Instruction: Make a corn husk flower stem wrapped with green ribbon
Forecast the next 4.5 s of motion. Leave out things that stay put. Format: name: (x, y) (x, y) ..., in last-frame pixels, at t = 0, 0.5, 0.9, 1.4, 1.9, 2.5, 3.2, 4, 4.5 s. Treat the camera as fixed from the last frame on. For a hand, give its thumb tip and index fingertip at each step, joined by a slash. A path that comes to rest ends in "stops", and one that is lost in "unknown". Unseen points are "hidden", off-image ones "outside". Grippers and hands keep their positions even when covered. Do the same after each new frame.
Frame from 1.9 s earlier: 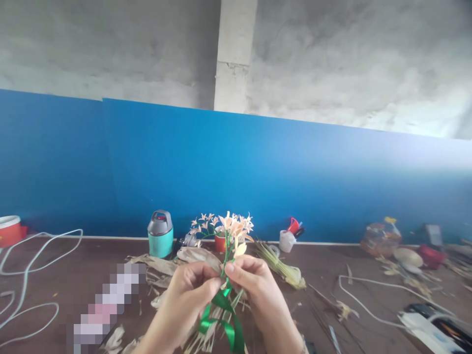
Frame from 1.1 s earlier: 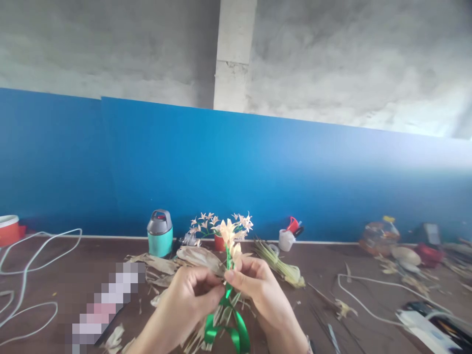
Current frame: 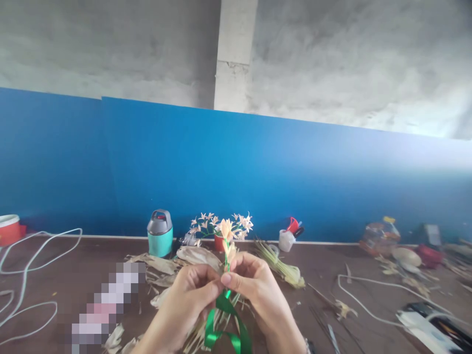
green satin ribbon: (223, 310) (224, 310) (228, 312) (225, 311) (225, 310) (224, 322) (226, 312) (225, 315) (222, 323)
left hand: (227, 277)/(217, 295) (229, 272)/(220, 291) (228, 274)/(219, 291) (225, 281)/(226, 292) (229, 285)/(223, 295) (229, 296)/(222, 293) (225, 277)/(226, 291) (229, 283)/(217, 292) (232, 299)/(224, 298)
right hand: (219, 284)/(231, 273) (220, 273)/(226, 275) (224, 267)/(231, 277) (217, 266)/(230, 277) (221, 273)/(227, 275) (228, 286)/(230, 284) (225, 269)/(227, 279) (227, 275)/(224, 280) (231, 288)/(231, 286)

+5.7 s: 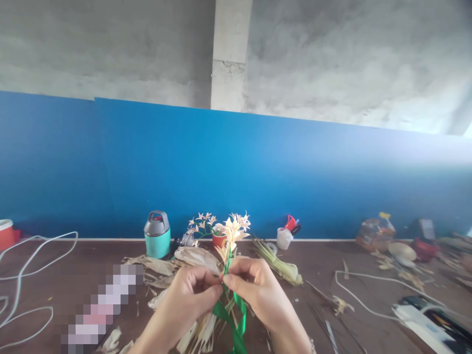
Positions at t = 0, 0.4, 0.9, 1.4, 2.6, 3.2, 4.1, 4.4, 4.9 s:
corn husk flower sprig: (228, 255) (224, 254) (222, 254) (217, 252) (214, 250) (225, 251) stops
green satin ribbon: (227, 317) (235, 319) (235, 320) (237, 317) (227, 318) (231, 317) (229, 315) (225, 321) (227, 317)
left hand: (223, 286)/(216, 298) (218, 286)/(221, 299) (219, 284)/(221, 295) (217, 282)/(214, 297) (226, 281)/(218, 294) (227, 284)/(222, 298) (228, 279)/(220, 295) (230, 285)/(214, 297) (228, 275)/(214, 292)
right hand: (221, 276)/(225, 286) (224, 274)/(224, 285) (221, 272)/(221, 281) (213, 271)/(222, 277) (220, 266)/(222, 269) (222, 270)/(225, 274) (221, 266)/(227, 270) (226, 275)/(223, 275) (221, 271)/(225, 268)

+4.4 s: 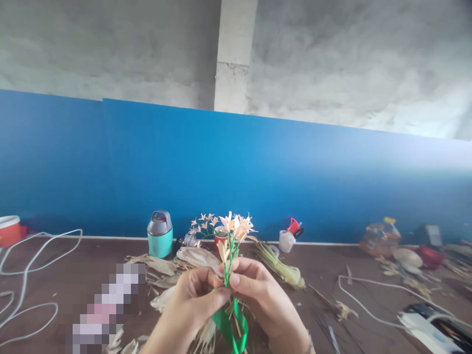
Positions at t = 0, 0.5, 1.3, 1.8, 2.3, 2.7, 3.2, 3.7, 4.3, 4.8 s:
corn husk flower sprig: (231, 254) (229, 252) (246, 262) (244, 262) (241, 259) (241, 264) (235, 257) (228, 253) (227, 256) (224, 255)
green satin ribbon: (229, 323) (230, 319) (221, 330) (224, 333) (232, 324) (222, 329) (237, 321) (226, 322) (224, 331) (225, 322)
left hand: (233, 287)/(217, 298) (232, 276)/(217, 293) (232, 301)/(223, 303) (231, 306)/(218, 313) (228, 292)/(216, 302) (228, 308)/(226, 310) (227, 288)/(227, 299) (230, 288)/(222, 298) (228, 302)/(218, 306) (223, 283)/(216, 298)
right hand: (229, 276)/(227, 276) (225, 272)/(229, 269) (236, 299)/(231, 293) (233, 301)/(234, 297) (227, 290)/(235, 284) (231, 306)/(235, 296) (226, 279)/(235, 285) (226, 278)/(225, 277) (230, 281)/(231, 291) (221, 271)/(227, 280)

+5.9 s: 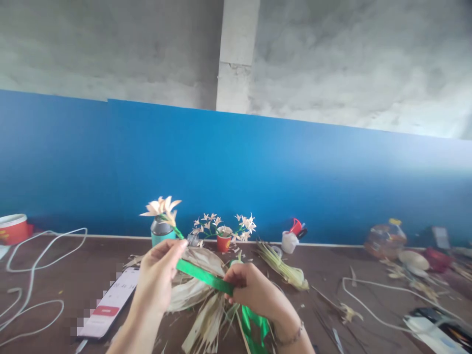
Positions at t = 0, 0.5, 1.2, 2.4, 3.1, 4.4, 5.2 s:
corn husk flower sprig: (171, 224) (156, 224) (232, 258) (282, 297) (238, 260) (237, 253) (234, 257)
green satin ribbon: (210, 279) (167, 297) (241, 322) (244, 347) (240, 320) (243, 318) (245, 321)
left hand: (188, 241)/(182, 250) (169, 232)/(164, 238) (238, 290)/(230, 295) (259, 333)/(264, 346) (236, 290)/(230, 302) (240, 292)/(235, 304) (234, 288)/(232, 295)
right hand: (236, 297)/(221, 292) (223, 295)/(222, 297) (233, 279)/(230, 287) (260, 309)/(261, 318) (231, 280)/(241, 290) (236, 277)/(229, 288) (226, 274)/(239, 286)

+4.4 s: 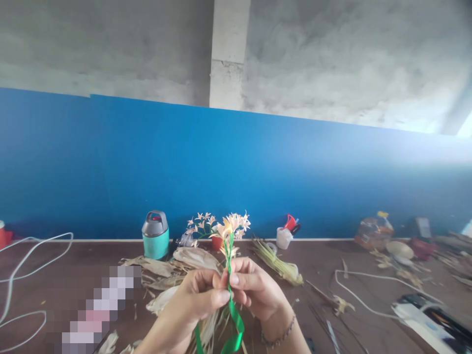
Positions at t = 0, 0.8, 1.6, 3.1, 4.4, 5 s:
left hand: (233, 291)/(228, 305) (228, 287)/(226, 295) (232, 301)/(235, 305) (230, 286)/(221, 296) (231, 291)/(223, 294) (231, 287)/(226, 295)
right hand: (229, 277)/(222, 288) (219, 274)/(233, 285) (228, 284)/(240, 299) (224, 281)/(229, 285) (222, 288)/(229, 283) (226, 290)/(229, 286)

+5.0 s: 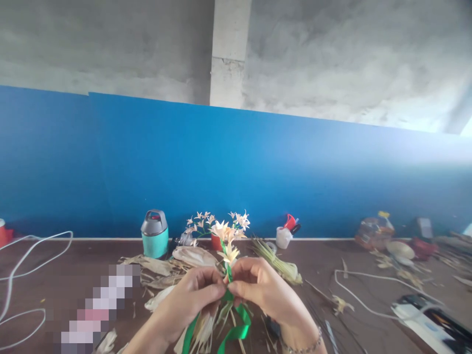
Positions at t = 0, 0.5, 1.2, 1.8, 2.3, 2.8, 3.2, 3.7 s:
green satin ribbon: (239, 315) (224, 308) (242, 313) (240, 321) (241, 317) stops
left hand: (230, 287)/(225, 295) (230, 296)/(231, 300) (225, 285)/(220, 291) (226, 301)/(221, 301) (223, 301)/(220, 297) (222, 298)/(218, 299) (226, 289)/(219, 298) (228, 289)/(223, 294)
right hand: (224, 290)/(228, 286) (228, 306)/(230, 291) (222, 281)/(227, 280) (218, 294)/(230, 295) (221, 289)/(230, 292) (221, 289)/(229, 291) (214, 282)/(231, 288) (213, 277)/(230, 284)

